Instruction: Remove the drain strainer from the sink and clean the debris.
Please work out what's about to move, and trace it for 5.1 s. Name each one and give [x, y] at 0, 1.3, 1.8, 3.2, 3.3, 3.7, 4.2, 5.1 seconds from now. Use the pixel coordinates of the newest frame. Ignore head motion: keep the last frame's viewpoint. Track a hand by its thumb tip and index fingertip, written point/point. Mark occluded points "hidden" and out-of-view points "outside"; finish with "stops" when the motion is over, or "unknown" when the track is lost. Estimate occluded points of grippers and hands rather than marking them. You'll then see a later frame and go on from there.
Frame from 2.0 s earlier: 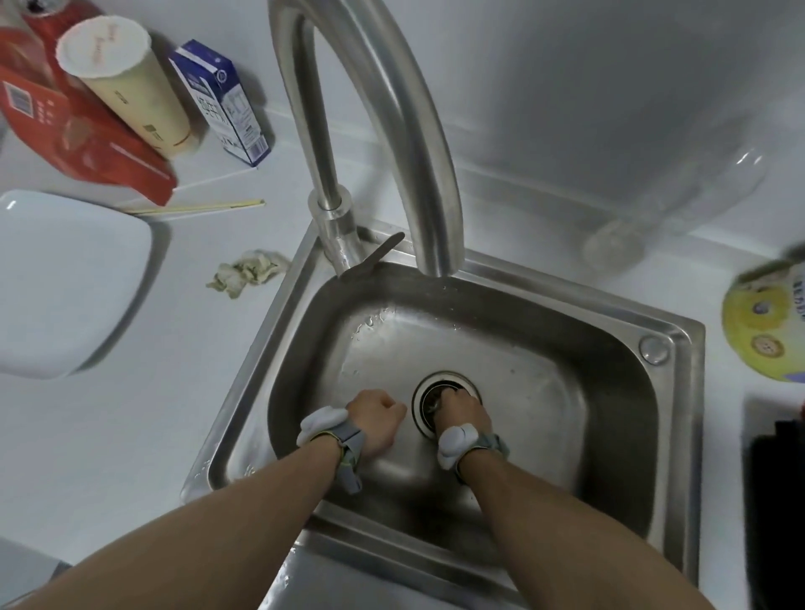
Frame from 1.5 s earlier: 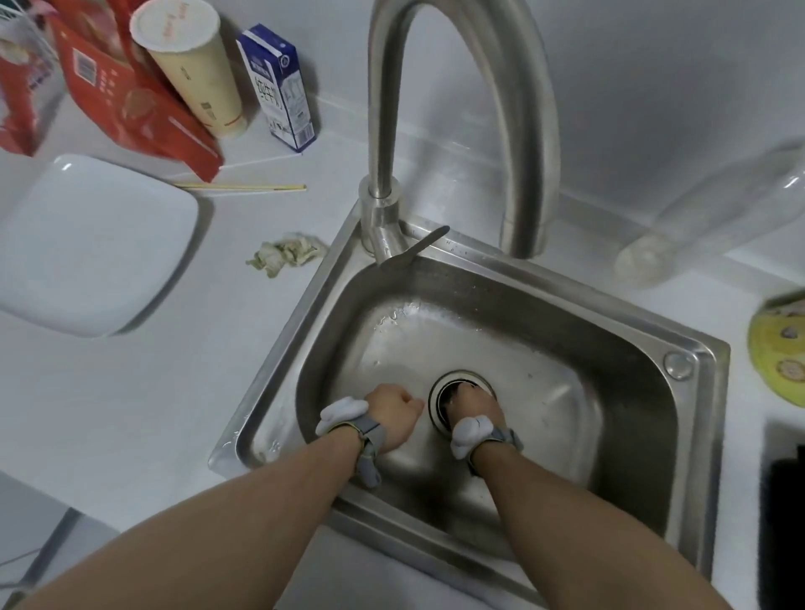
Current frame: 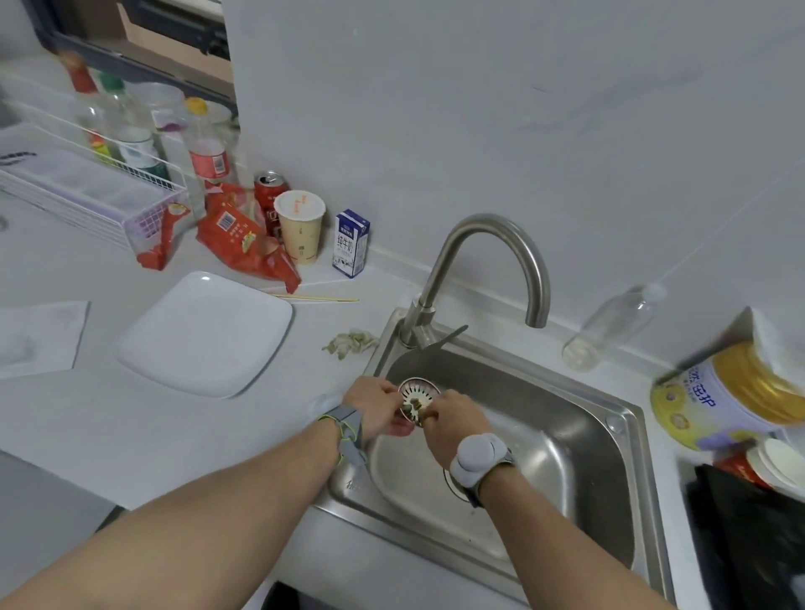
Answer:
round metal strainer basket: [418, 399] [287, 388] [274, 401] [298, 359] [303, 391] [323, 399] [389, 398] [351, 385]
black rubber stopper disc: hidden hidden hidden [280, 352] [290, 386] [316, 393] [384, 395] [343, 381]
orange and green food scraps: [421, 410] hidden [292, 469] stops
left hand: [399, 397]/[406, 402] [262, 404]/[273, 405] [251, 414]/[253, 411] [276, 364]/[271, 365] [283, 402]/[282, 399] [306, 424]/[302, 404] [366, 401]/[376, 388] [333, 382]/[344, 387]
right hand: [429, 411]/[425, 415] [293, 434]/[285, 414] [297, 449]/[304, 447] [331, 413]/[321, 397] [340, 410]/[331, 399] [362, 414]/[355, 403] [391, 395]/[380, 395] [360, 389]/[347, 389]

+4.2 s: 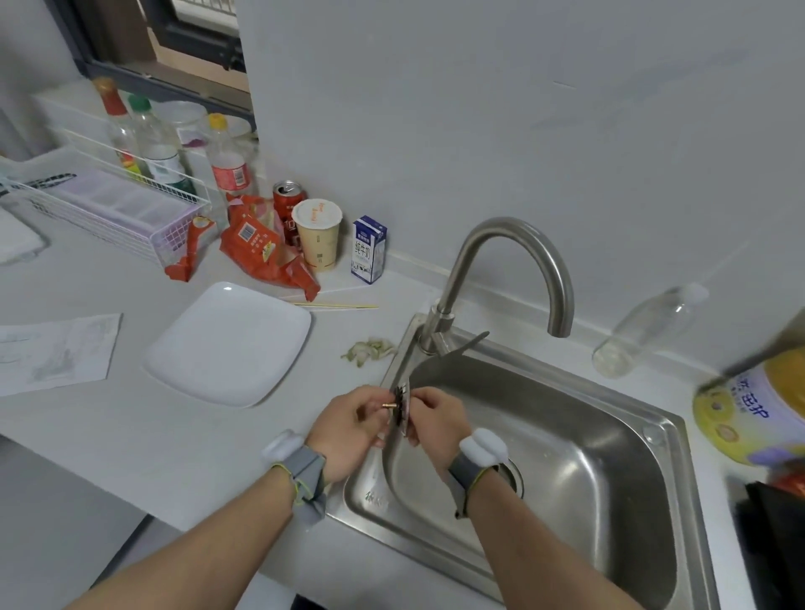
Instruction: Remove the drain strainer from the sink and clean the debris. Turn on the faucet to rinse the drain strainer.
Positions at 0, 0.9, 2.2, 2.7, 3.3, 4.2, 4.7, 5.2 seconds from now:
round metal strainer basket: [405, 409] [366, 395] [342, 396] [435, 393] [506, 414] [506, 408] [494, 396] [481, 384]
black rubber stopper disc: [398, 407] [356, 394] hidden [336, 406] [330, 395] stops
small brass screw pin: [387, 406] hidden hidden [357, 399] stops
crumpled beige rag: [369, 351] [369, 351] [369, 351] [369, 351] [424, 347] hidden hidden [475, 412]
left hand: [381, 411]/[392, 398] [348, 392]/[359, 397] [318, 399]/[333, 401] [324, 380]/[317, 377] [425, 349]/[419, 345] [491, 407]/[501, 402] [496, 382]/[484, 382] [480, 398]/[482, 401]
right hand: [408, 405]/[396, 405] [375, 400]/[362, 399] [356, 379]/[346, 379] [450, 397]/[448, 387] [519, 416]/[510, 411] [510, 414]/[503, 409] [510, 398]/[500, 396] [498, 392]/[489, 385]

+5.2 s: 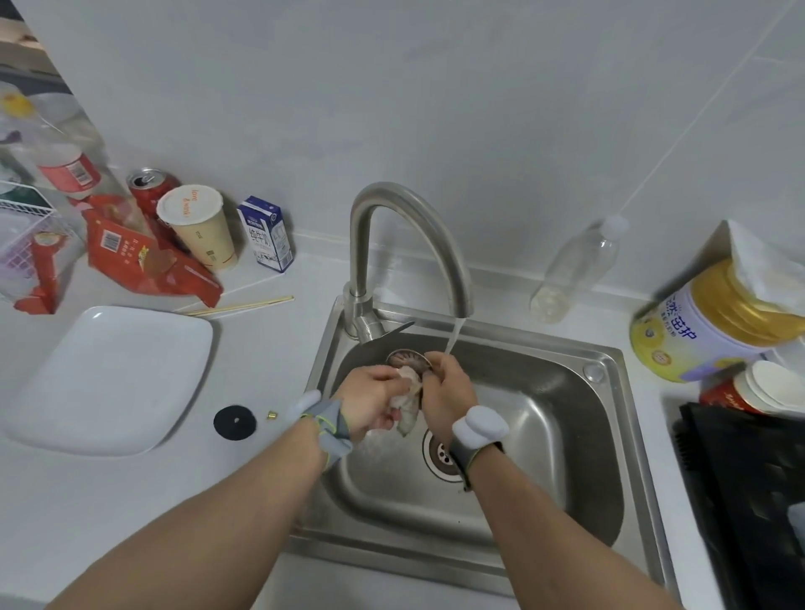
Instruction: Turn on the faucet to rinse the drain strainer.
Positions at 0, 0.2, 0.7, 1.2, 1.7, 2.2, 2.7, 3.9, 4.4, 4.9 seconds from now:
round metal strainer basket: [409, 367] [423, 384] [420, 379] [424, 375] [433, 362] [428, 354] [412, 357] [430, 383] [427, 367] [428, 369]
crumpled beige rag: [407, 397] [390, 373] [409, 370] [415, 352] [418, 375] [414, 366] [396, 358] [413, 368] hidden hidden
left hand: [409, 383]/[410, 387] [390, 371]/[393, 370] [412, 376]/[413, 361] [407, 347]/[413, 347] [416, 381]/[429, 379] [415, 369]/[421, 357] [389, 356]/[396, 360] [420, 369]/[411, 356] [418, 393]/[428, 367] [413, 375]/[414, 366]
right hand: [427, 372]/[417, 367] [442, 368]/[427, 378] [421, 356]/[404, 385] [431, 363]/[428, 387] [437, 361]/[424, 356] [431, 352]/[416, 362] [415, 365]/[405, 377] [442, 390]/[430, 387] [430, 381]/[419, 376] [434, 382]/[425, 375]

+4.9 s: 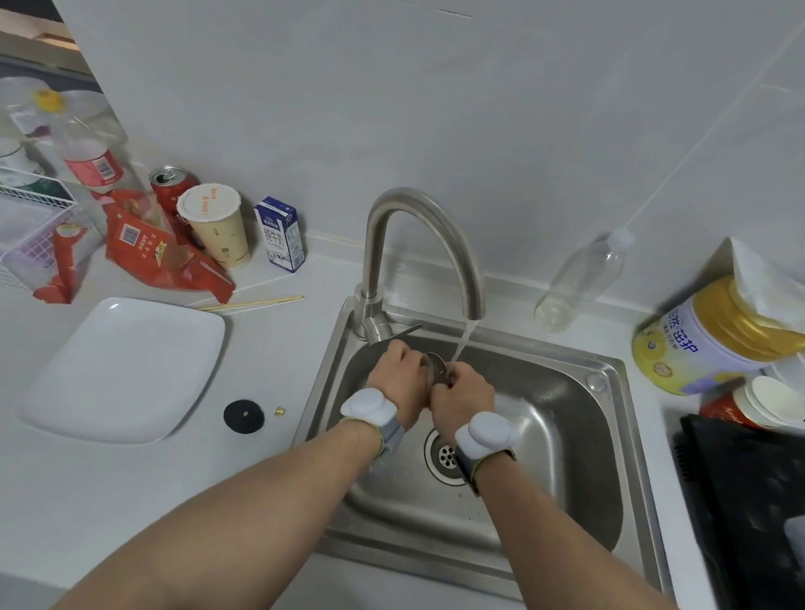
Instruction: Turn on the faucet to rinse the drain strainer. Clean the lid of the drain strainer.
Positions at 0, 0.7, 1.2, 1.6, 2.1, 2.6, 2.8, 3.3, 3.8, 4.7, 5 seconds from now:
round metal strainer basket: [435, 371] [436, 432] [370, 375] [299, 373] stops
black rubber stopper disc: [244, 416] [244, 416] [244, 416] [244, 416] [234, 412] [356, 364] [392, 383] [441, 388] [429, 383] [431, 385] [436, 379]
crumpled beige rag: hidden [399, 393] [337, 399] [324, 443] [311, 457] [340, 419] [363, 380] [426, 367] [412, 377] [431, 366] [436, 365]
left hand: [419, 377]/[420, 368] [392, 385]/[392, 389] [319, 392]/[323, 395] [305, 430]/[308, 433] [288, 442]/[300, 439] [322, 408]/[331, 408] [353, 375]/[353, 372] [439, 359]/[420, 362] [412, 377]/[415, 374] [430, 355]/[428, 349] [433, 347]/[432, 361]
right hand: [440, 384]/[432, 377] [446, 416]/[444, 418] [388, 369]/[386, 366] [312, 369]/[325, 376] [233, 428]/[251, 405] [364, 368]/[354, 356] [393, 386]/[383, 382] [443, 393]/[428, 387] [432, 387]/[437, 366] [429, 369]/[419, 376] [440, 375]/[428, 382]

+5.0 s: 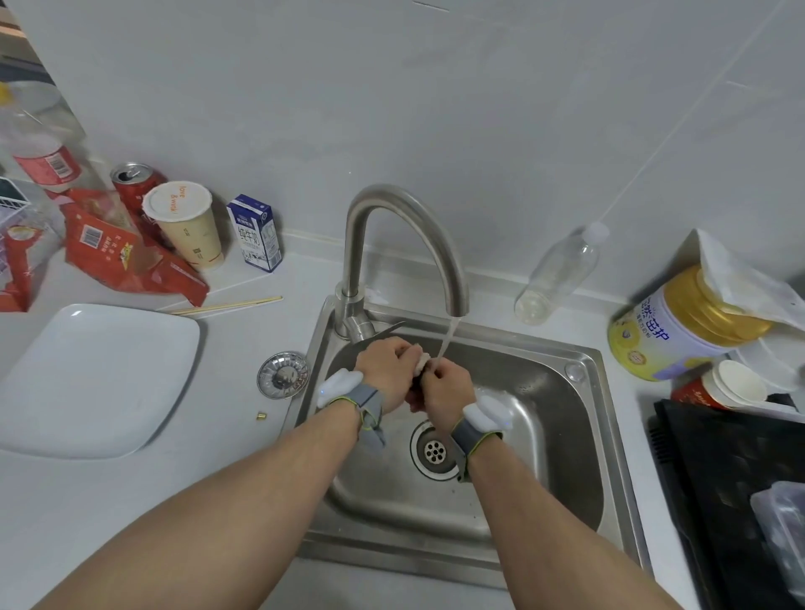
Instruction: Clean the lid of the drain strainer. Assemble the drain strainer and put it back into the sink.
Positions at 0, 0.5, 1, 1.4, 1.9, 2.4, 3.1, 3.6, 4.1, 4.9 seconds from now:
black rubber stopper disc: [420, 376] [416, 387] [413, 371] [430, 355] [409, 374] [451, 369] [461, 380] [462, 377] [430, 386] [300, 376]
crumpled beige rag: [420, 362] [404, 360] [399, 367] [408, 373] [396, 373] [414, 344] [421, 382] [426, 380] [370, 357] [282, 321]
metal faucet lever: [386, 331] [386, 331] [386, 331] [386, 331] [386, 331] [393, 314] [384, 323] stops
left hand: [416, 344]/[416, 359] [416, 362]/[413, 356] [398, 347]/[401, 354] [400, 366]/[410, 365] [396, 356]/[403, 356] [416, 319]/[421, 326] [417, 382]/[423, 369] [424, 348]/[432, 373] [403, 380]/[398, 390] [257, 386]/[260, 376]
right hand: [424, 372]/[413, 380] [417, 362]/[406, 382] [413, 369]/[402, 370] [426, 366]/[426, 359] [411, 382]/[398, 365] [453, 359]/[442, 371] [462, 374]/[452, 382] [462, 373]/[454, 377] [428, 380]/[419, 384] [304, 379]/[295, 380]

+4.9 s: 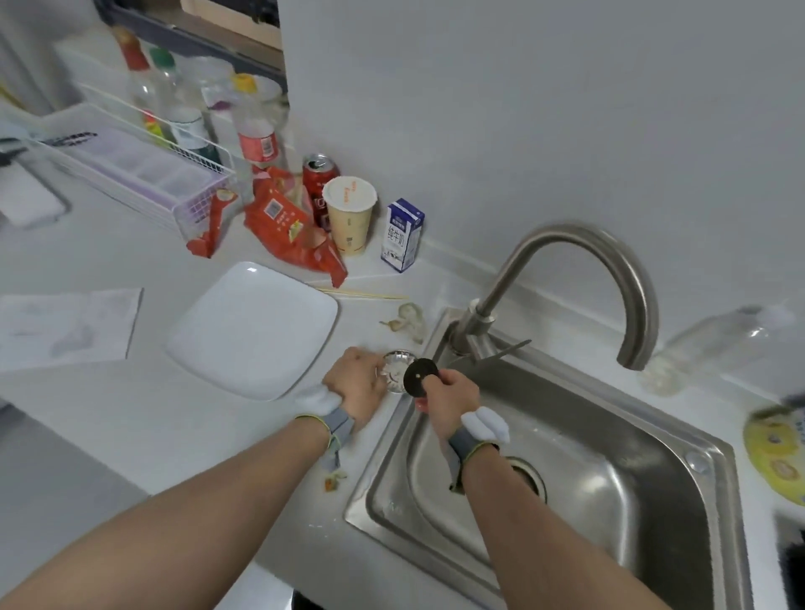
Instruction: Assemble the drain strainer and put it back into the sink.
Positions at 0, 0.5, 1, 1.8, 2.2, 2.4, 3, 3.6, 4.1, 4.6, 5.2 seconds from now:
round metal strainer basket: [398, 371] [398, 371] [409, 342] [413, 356] [410, 366] [413, 368] [408, 381] [419, 382] [432, 367] [409, 352] [413, 355]
black rubber stopper disc: [421, 377] [404, 375] [440, 351] [422, 360] [419, 365] [420, 368] [412, 400] [423, 392] [431, 386] [412, 360] [418, 359]
left hand: [379, 375]/[381, 365] [369, 393]/[377, 377] [401, 340]/[403, 360] [409, 365]/[422, 366] [407, 367]/[422, 368] [412, 374]/[425, 379] [399, 405]/[418, 384] [382, 402]/[377, 391] [404, 396]/[418, 375] [397, 367]/[410, 374] [402, 370]/[413, 375]
right hand: [425, 381]/[418, 380] [405, 376]/[396, 380] [439, 354]/[438, 347] [437, 362]/[425, 345] [434, 369]/[420, 357] [432, 371]/[417, 360] [405, 372]/[398, 388] [436, 382]/[428, 384] [438, 357]/[423, 371] [421, 365]/[420, 358] [423, 361]/[420, 352]

